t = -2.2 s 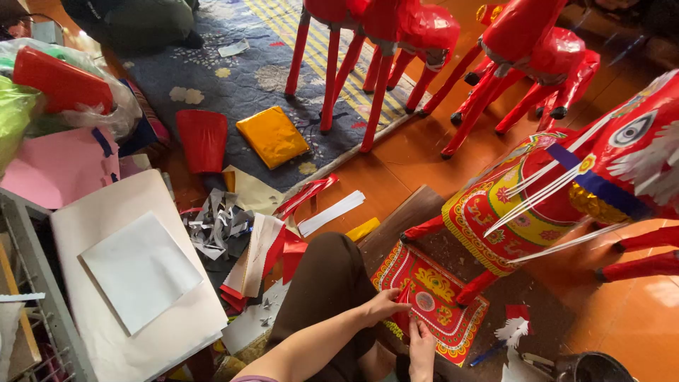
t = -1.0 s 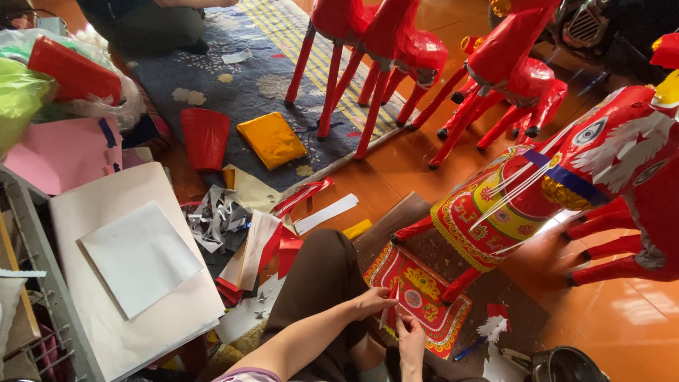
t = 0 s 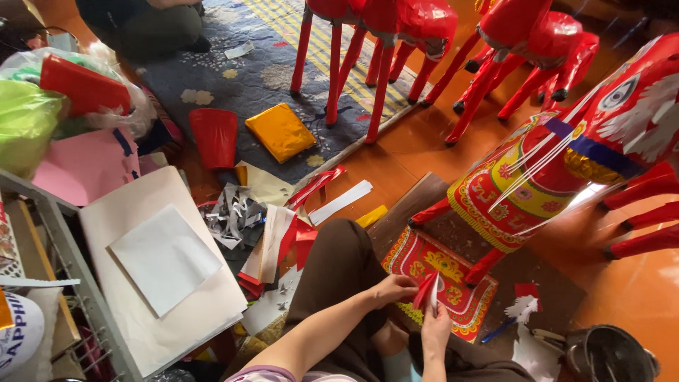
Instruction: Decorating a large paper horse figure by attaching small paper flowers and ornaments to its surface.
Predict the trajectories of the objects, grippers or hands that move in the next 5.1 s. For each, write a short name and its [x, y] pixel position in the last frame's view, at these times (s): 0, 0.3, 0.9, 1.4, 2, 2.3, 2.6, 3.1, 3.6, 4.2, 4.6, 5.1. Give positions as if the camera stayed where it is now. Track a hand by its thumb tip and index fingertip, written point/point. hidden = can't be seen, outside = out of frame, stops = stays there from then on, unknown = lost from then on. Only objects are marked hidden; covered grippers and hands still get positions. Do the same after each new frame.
red paper cone: [433, 293] [431, 295] [434, 298] [435, 293] [461, 307] [442, 305] [430, 300] [430, 306] [435, 302] [429, 312] [417, 309] [407, 316]
red paper cone: [423, 291] [421, 293] [424, 297] [430, 290] [413, 284] [437, 289] [425, 292] [421, 295] [425, 294] [428, 296] [427, 288] [422, 288]
left hand: [421, 290]/[421, 291] [418, 295]/[420, 293] [419, 302]/[421, 298] [418, 300]/[420, 297] [407, 291]/[412, 275] [429, 300]/[448, 290] [425, 307]/[422, 302] [422, 315]/[421, 306] [427, 300]/[421, 295] [430, 303]/[428, 302] [420, 302]/[419, 298] [414, 306]/[421, 304]
right hand: [428, 301]/[425, 304] [434, 301]/[428, 311] [440, 306]/[441, 303] [424, 299]/[433, 304] [461, 315]/[456, 314] [446, 314]/[442, 312] [446, 316]/[436, 307] [433, 309]/[437, 309] [446, 310]/[442, 304] [435, 309]/[436, 303] [423, 310]/[426, 309] [411, 313]/[416, 314]

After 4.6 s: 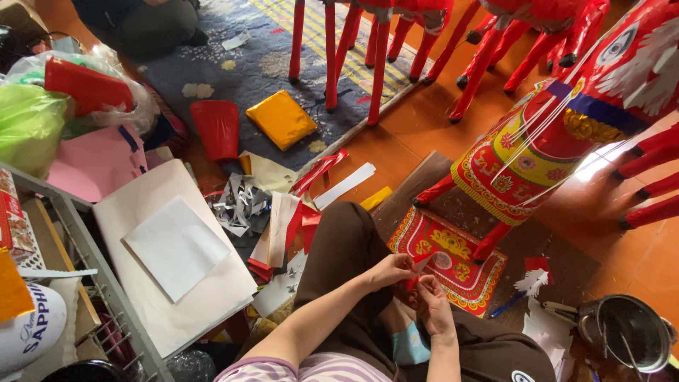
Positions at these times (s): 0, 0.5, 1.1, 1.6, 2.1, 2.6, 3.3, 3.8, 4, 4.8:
red paper cone: [413, 282] [403, 289] [401, 292] [416, 278] [415, 279] [414, 277] [420, 281] [421, 288] [426, 293] [441, 292]
red paper cone: [422, 262] [417, 262] [418, 267] [414, 266] [410, 264] [415, 263] [434, 277] [429, 275] [424, 274] [425, 268]
left hand: [416, 275]/[415, 271] [411, 280]/[417, 277] [408, 282]/[416, 278] [418, 284]/[412, 286] [411, 277]/[411, 281] [404, 276]/[403, 277] [412, 277]/[410, 280] [409, 287]/[408, 287] [412, 291]/[409, 293] [427, 287]/[423, 292]
right hand: [418, 283]/[421, 282] [406, 286]/[411, 287] [405, 289]/[409, 289] [417, 282]/[427, 277] [415, 279]/[423, 276] [533, 366]/[535, 366] outside [546, 309]/[564, 312] [541, 315]/[560, 319] [568, 317]/[570, 317]

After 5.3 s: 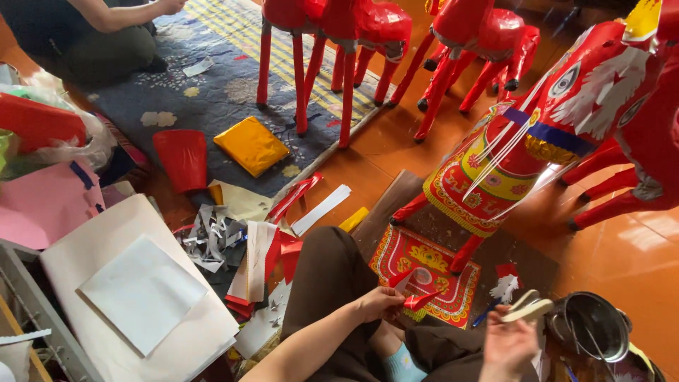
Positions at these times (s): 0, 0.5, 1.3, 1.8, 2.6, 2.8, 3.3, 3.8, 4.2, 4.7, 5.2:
red paper cone: [420, 301] [410, 269] [413, 283] [417, 304] [422, 308] [424, 308] [427, 312] [426, 309] [418, 296] [395, 274] [376, 255]
red paper cone: [401, 279] [398, 287] [401, 295] [406, 282] [404, 282] [404, 281] [402, 281] [405, 283] [402, 280] [396, 288] [399, 288]
cream stapler: [526, 309] [431, 309] [420, 309] [404, 307] [403, 306] [407, 309] [408, 313] [411, 305] [414, 304] [440, 319] [431, 323]
left hand: [406, 297]/[403, 302] [397, 267]/[395, 272] [400, 283]/[397, 285] [399, 295]/[400, 293] [407, 298]/[405, 298] [411, 306]/[412, 300] [411, 307]/[410, 301] [404, 302]/[414, 294] [403, 300]/[397, 296] [391, 261]/[383, 252] [397, 292]/[389, 283]
right hand: [515, 320]/[528, 307] [440, 307]/[428, 302] [418, 301]/[417, 296] [404, 305]/[407, 306] [405, 305]/[404, 304] [407, 305]/[409, 314] [408, 311]/[427, 323] [411, 305]/[423, 322] [413, 303]/[417, 309] [448, 314]/[436, 317] [439, 307]/[438, 307]

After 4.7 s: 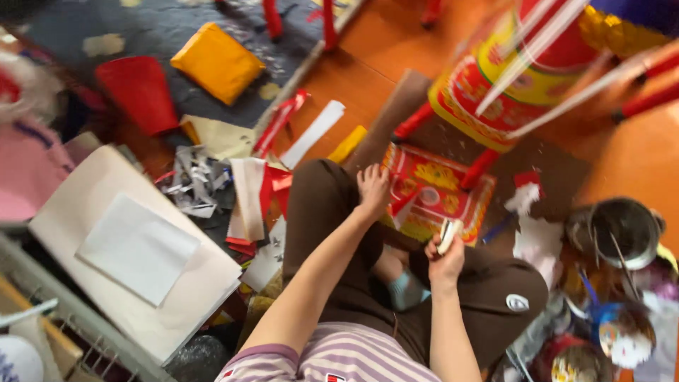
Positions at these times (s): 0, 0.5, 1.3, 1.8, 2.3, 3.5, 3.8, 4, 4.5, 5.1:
red paper cone: [400, 192] [379, 172] stops
red paper cone: [402, 206] [406, 205] [412, 208] [410, 240] [404, 219] [413, 216] [408, 225] [408, 225] [406, 215] [411, 214]
cream stapler: [449, 236] [434, 244] [425, 246] [431, 248] [434, 248] [419, 252] [407, 258] [406, 255] [409, 245] [410, 236]
left hand: [396, 178]/[387, 169] [405, 209]/[395, 200] [407, 211]/[409, 192] [411, 236]/[420, 231] [402, 212]/[407, 210] [408, 210]/[410, 210] [406, 219]/[407, 217] [409, 217]/[410, 210] [403, 218]/[405, 209] [407, 208]/[413, 203]
right hand: [457, 231]/[444, 234] [447, 225]/[446, 225] [428, 222]/[429, 219] [428, 221]/[428, 219] [438, 224]/[439, 220] [430, 221]/[431, 216] [416, 226]/[416, 224] [411, 224]/[415, 221] [404, 224]/[407, 220] [405, 224]/[407, 217]

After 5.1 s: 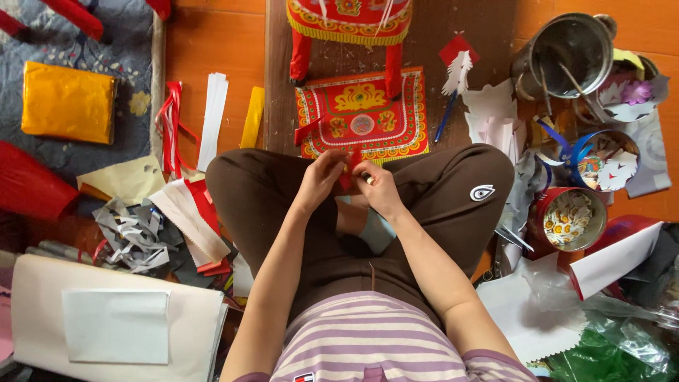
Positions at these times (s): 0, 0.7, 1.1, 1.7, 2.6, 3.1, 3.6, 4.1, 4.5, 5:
red paper cone: [350, 169] [358, 144] [367, 149] [378, 158] [364, 167] [375, 180] [376, 174] [376, 183] [361, 202] [360, 190]
cream stapler: [368, 181] [390, 162] [369, 165] [364, 170] [444, 107] stops
left hand: [344, 164]/[348, 154] [347, 157]/[348, 158] [352, 158]/[352, 155] [355, 175]/[364, 155] [362, 174]/[362, 168] [366, 177]/[368, 176] [367, 173]/[367, 171] [370, 181]/[370, 178] [360, 208]/[365, 207] [356, 196]/[361, 196]
right hand: [352, 179]/[348, 172] [391, 148]/[391, 138] [357, 167]/[362, 157] [363, 170]/[366, 165] [364, 170]/[366, 171] [500, 68]/[515, 46] [517, 60]/[540, 33] [387, 187]/[383, 174] [369, 219]/[368, 215] [474, 149]/[477, 150]

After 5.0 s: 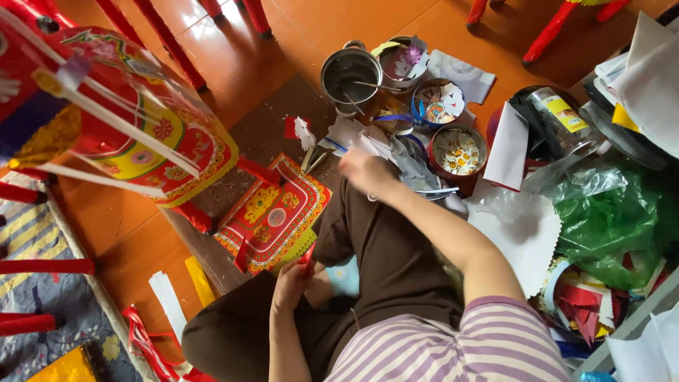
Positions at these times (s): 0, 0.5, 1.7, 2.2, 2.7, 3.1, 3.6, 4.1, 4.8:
red paper cone: [306, 259] [306, 253] [308, 254] [302, 255] [289, 268] [278, 273] [289, 273] [287, 258] [285, 261]
small bamboo stick: hidden hidden [397, 110] [323, 203] [293, 257] [284, 261] [278, 274] [292, 256] hidden
left hand: [307, 265]/[311, 262] [305, 260]/[310, 256] [308, 260]/[313, 256] [308, 257]/[311, 249] [291, 267]/[296, 257] [275, 272]/[285, 266] [286, 273]/[298, 269] [288, 262]/[292, 259] [286, 264]/[287, 256]
right hand: [337, 170]/[338, 169] [411, 121]/[430, 98] [397, 118]/[399, 111] [323, 207]/[323, 197] [294, 258]/[293, 250] [297, 248]/[295, 250] [289, 268]/[290, 273] [287, 261]/[285, 256] [288, 255]/[288, 252]

